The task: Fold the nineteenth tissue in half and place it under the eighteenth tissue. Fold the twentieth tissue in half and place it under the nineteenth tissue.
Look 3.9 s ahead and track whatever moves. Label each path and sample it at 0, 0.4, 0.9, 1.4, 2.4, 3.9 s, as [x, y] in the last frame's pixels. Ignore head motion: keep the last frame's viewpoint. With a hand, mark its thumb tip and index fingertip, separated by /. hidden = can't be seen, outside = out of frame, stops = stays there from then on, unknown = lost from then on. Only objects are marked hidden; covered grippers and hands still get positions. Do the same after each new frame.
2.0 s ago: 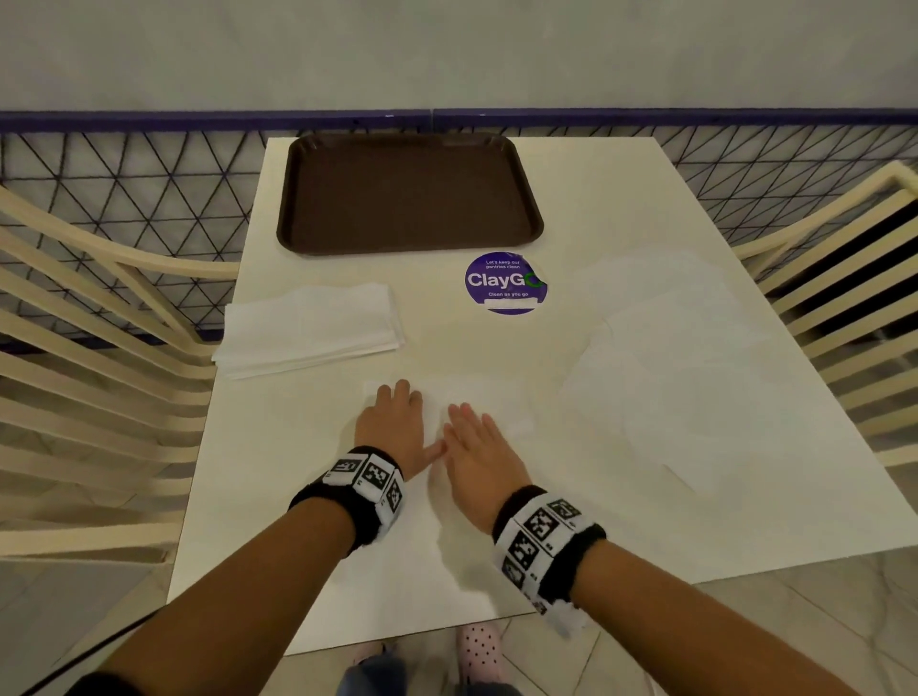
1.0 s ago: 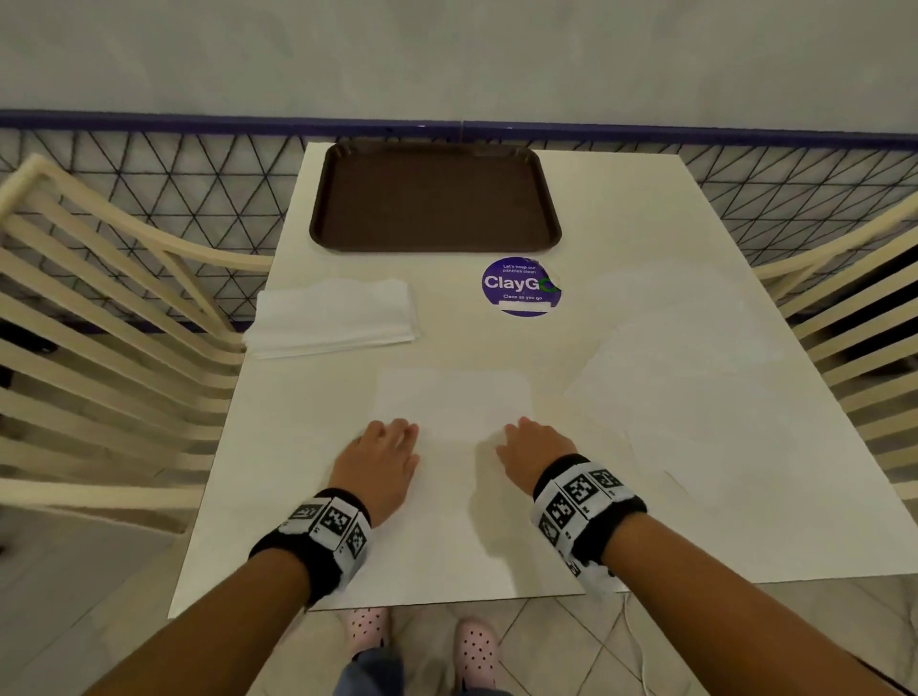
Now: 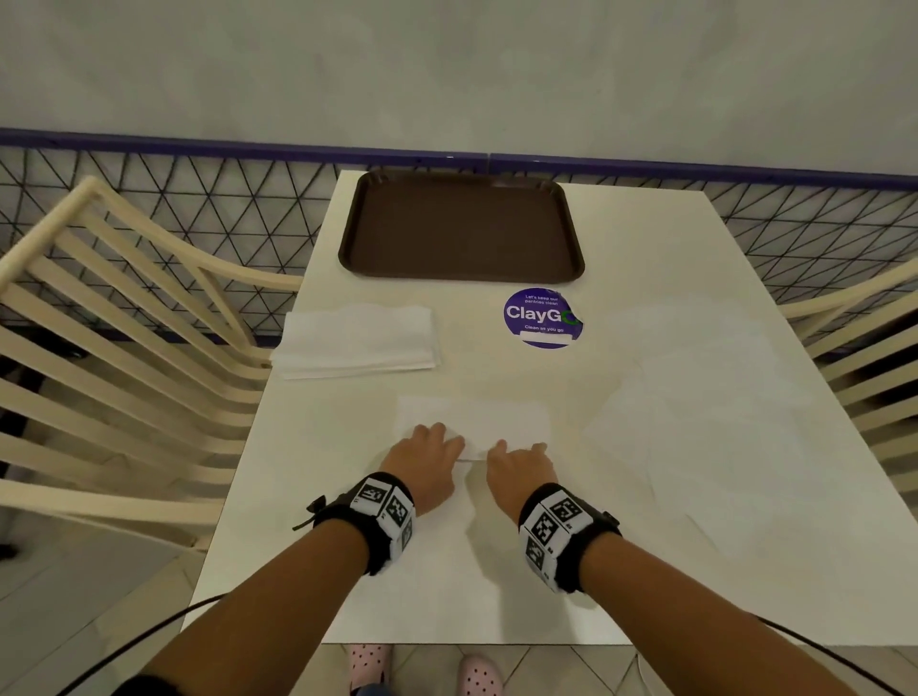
white paper tissue: [472, 429] [435, 353] [340, 287] [350, 337] [359, 339] [359, 339]
white paper tissue: hidden hidden hidden hidden [689, 388] [495, 452]
left hand: [444, 471]/[453, 437] [388, 351]/[408, 331] [270, 311]/[310, 274] [295, 356]/[329, 332] [576, 393]/[586, 378] [447, 457]/[442, 453]
right hand: [507, 467]/[502, 434] [494, 332]/[484, 329] [405, 288]/[379, 261] [429, 406]/[407, 385] [690, 423]/[698, 395] [556, 468]/[550, 464]

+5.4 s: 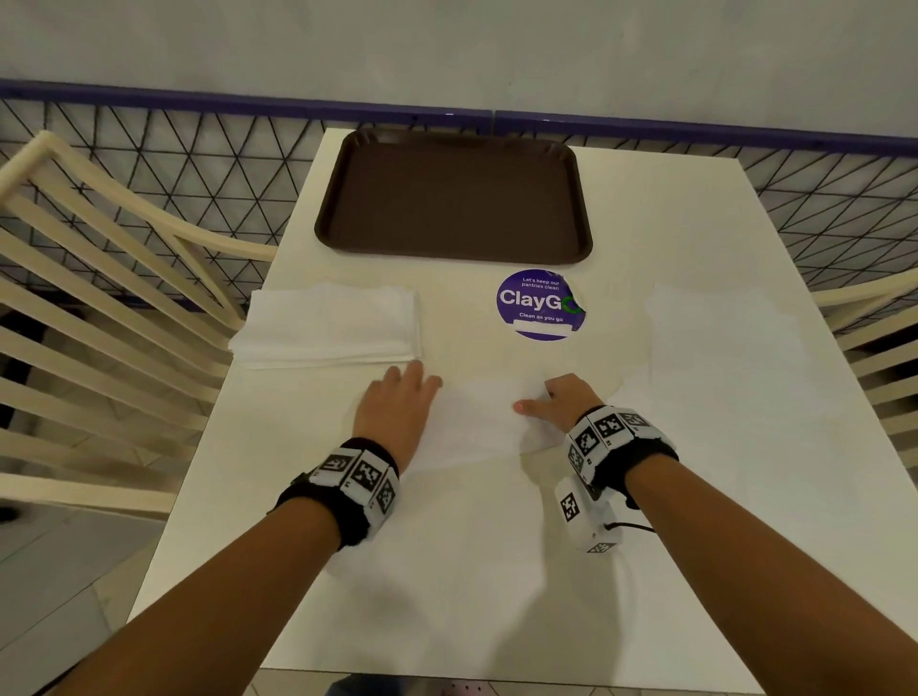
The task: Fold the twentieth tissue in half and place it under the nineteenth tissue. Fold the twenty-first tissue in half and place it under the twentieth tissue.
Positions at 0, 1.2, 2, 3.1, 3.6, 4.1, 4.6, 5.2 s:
white paper tissue: [476, 419] [467, 418] [470, 416] [367, 267] [349, 326] [341, 328] [326, 325] [326, 325]
left hand: [422, 405]/[435, 372] [532, 474]/[525, 426] [425, 462]/[439, 413] [299, 237]/[322, 206] [262, 389]/[295, 349] [310, 369]/[291, 363] [516, 400]/[531, 382] [679, 380]/[683, 356]
right hand: [514, 404]/[551, 408] [558, 469]/[550, 431] [500, 458]/[515, 424] [424, 244]/[401, 211] [394, 347]/[364, 303] [389, 358]/[400, 324] [709, 423]/[716, 385] [739, 396]/[723, 397]

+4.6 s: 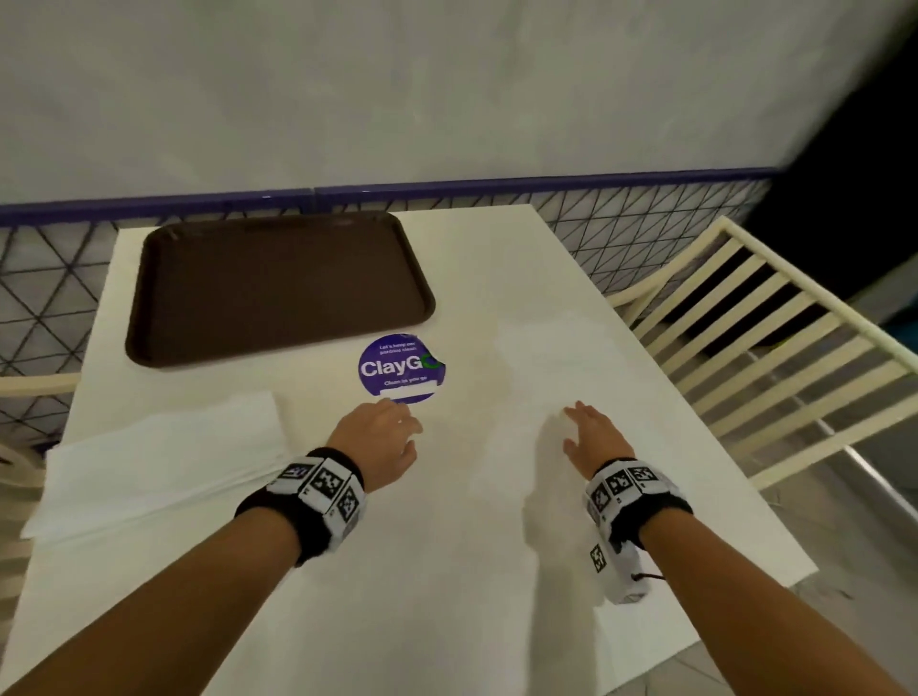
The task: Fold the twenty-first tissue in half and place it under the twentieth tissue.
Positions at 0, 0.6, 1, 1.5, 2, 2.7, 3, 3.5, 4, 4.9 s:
white paper tissue: [562, 367] [567, 367] [556, 356] [411, 464] [388, 501] [375, 492] stops
left hand: [401, 475]/[410, 452] [535, 408]/[532, 385] [552, 373]/[550, 365] [363, 507]/[360, 510] [319, 513]/[308, 537] [307, 498]/[283, 530] [301, 495]/[271, 500] [390, 503]/[380, 463] [389, 513]/[371, 460] [386, 549]/[382, 509]
right hand: [567, 437]/[564, 401] [583, 405]/[573, 407] [563, 391]/[563, 382] [468, 481]/[457, 480] [443, 485]/[452, 483] [423, 462]/[459, 459] [419, 462]/[455, 456] [420, 463]/[457, 454] [400, 557]/[396, 534] [449, 524]/[428, 485]

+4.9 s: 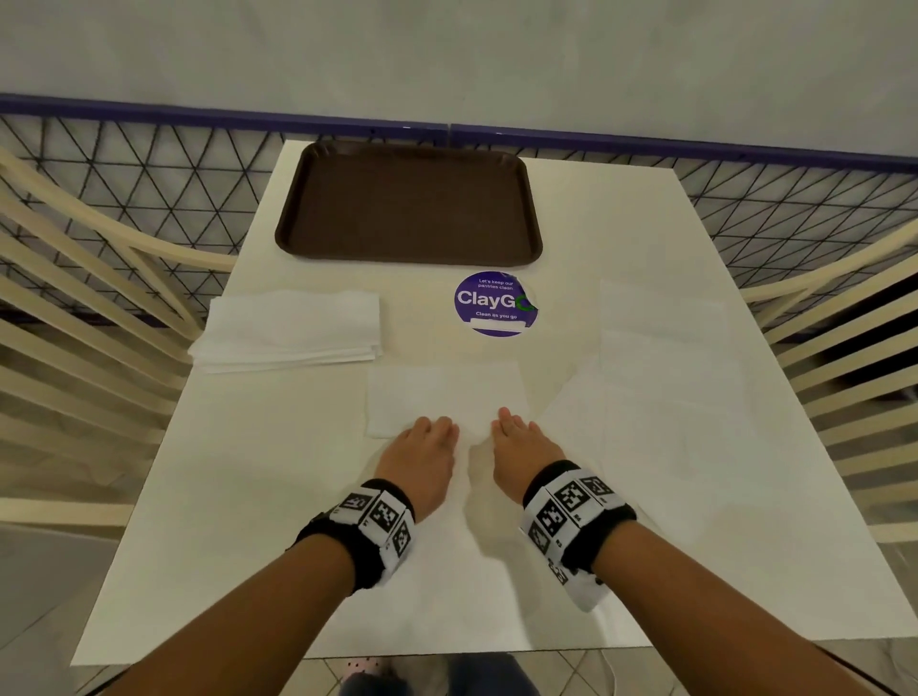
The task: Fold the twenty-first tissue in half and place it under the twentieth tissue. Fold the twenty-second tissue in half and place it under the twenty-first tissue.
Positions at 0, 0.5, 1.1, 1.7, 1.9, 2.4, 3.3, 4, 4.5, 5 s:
white paper tissue: [446, 399] [450, 400] [446, 394] [452, 380] [404, 331] [273, 265] [288, 328] stops
white paper tissue: hidden hidden hidden hidden hidden hidden [654, 328] [681, 335] [588, 323] [454, 408]
left hand: [446, 452]/[450, 418] [395, 481]/[389, 439] [426, 429]/[443, 387] [407, 377]/[426, 362] [343, 311]/[368, 292] [176, 307]/[214, 263] [369, 359]/[366, 362] [564, 364]/[574, 352] [544, 347]/[562, 333] [390, 436]/[406, 428]
right hand: [507, 448]/[495, 411] [483, 433]/[487, 425] [470, 424]/[463, 405] [487, 376]/[480, 372] [466, 299]/[453, 294] [353, 270]/[330, 244] [545, 375]/[542, 349] [657, 377]/[650, 375] [571, 403]/[573, 386] [506, 459]/[486, 434]

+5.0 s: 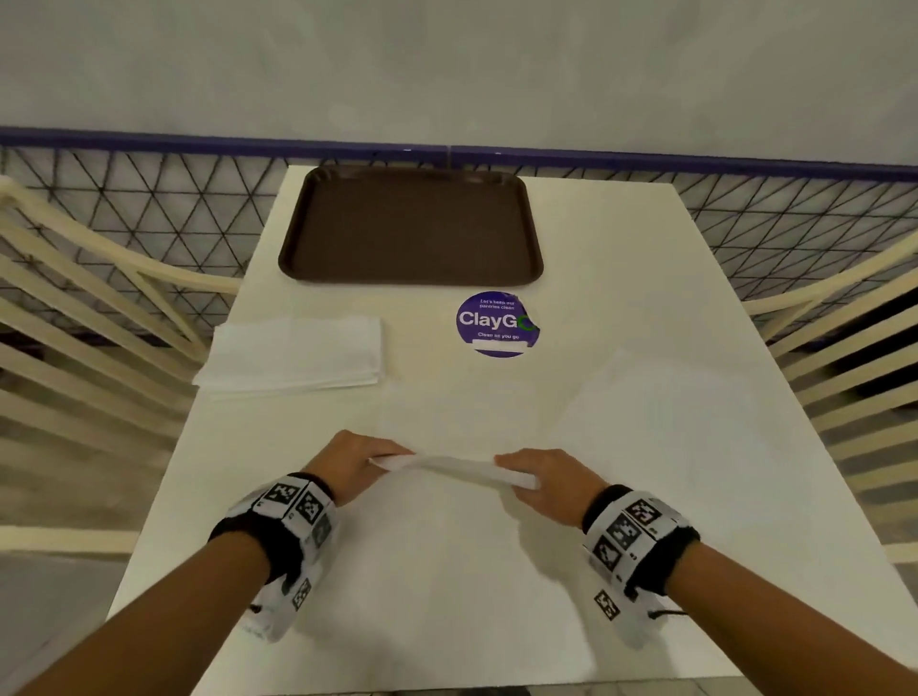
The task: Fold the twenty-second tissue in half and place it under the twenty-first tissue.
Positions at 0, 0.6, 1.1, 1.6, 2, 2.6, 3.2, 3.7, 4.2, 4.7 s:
white paper tissue: [456, 433] [456, 416] [459, 415] [464, 417] [459, 418] [456, 422] [453, 421] [455, 414] [454, 408] [409, 353]
left hand: [393, 461]/[409, 452] [402, 417]/[372, 435] [402, 399]/[375, 418] [395, 396]/[406, 361] [457, 428]/[429, 404] [460, 432]/[429, 404] [459, 480]/[470, 449] [429, 457]/[429, 414] [431, 444]/[451, 404] [390, 331]/[405, 311]
right hand: [510, 483]/[490, 457] [512, 424]/[524, 436] [512, 418]/[525, 425] [515, 420]/[528, 433] [511, 412]/[532, 426] [494, 476]/[491, 435] [526, 463]/[521, 448] [506, 447]/[509, 430] [491, 445]/[482, 417] [466, 313]/[453, 314]

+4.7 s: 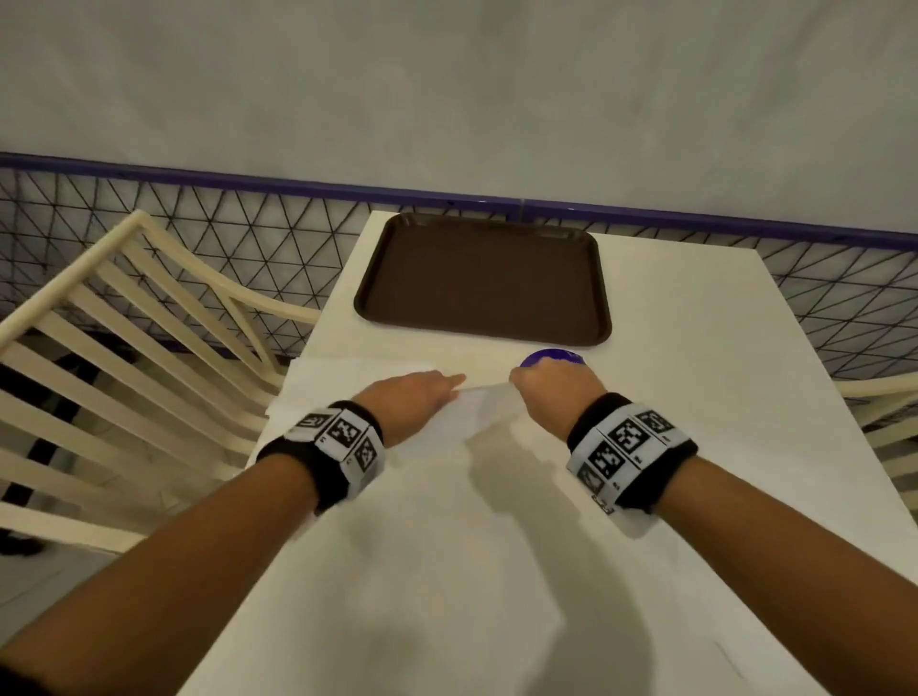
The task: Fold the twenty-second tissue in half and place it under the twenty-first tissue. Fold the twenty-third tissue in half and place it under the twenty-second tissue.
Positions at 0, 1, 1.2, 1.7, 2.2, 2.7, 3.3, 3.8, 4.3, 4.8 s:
white paper tissue: [470, 409] [373, 394] [363, 398] [357, 392] stops
white paper tissue: hidden hidden hidden [733, 511] [742, 520] [688, 478] [512, 500] [516, 500] [516, 496] [526, 498]
left hand: [456, 388]/[471, 367] [315, 424]/[339, 392] [334, 424]/[333, 392] [505, 481]/[502, 475] [674, 534]/[696, 507] [644, 489]/[635, 475] [453, 491]/[449, 497] [458, 492]/[446, 504] [460, 482]/[438, 500] [513, 498]/[505, 463]
right hand: [534, 379]/[520, 376] [418, 475]/[395, 433] [386, 435]/[385, 404] [674, 540]/[686, 498] [754, 586]/[745, 555] [669, 511]/[663, 484] [569, 513]/[573, 506] [582, 517]/[587, 527] [579, 506]/[585, 516] [576, 504]/[592, 514]

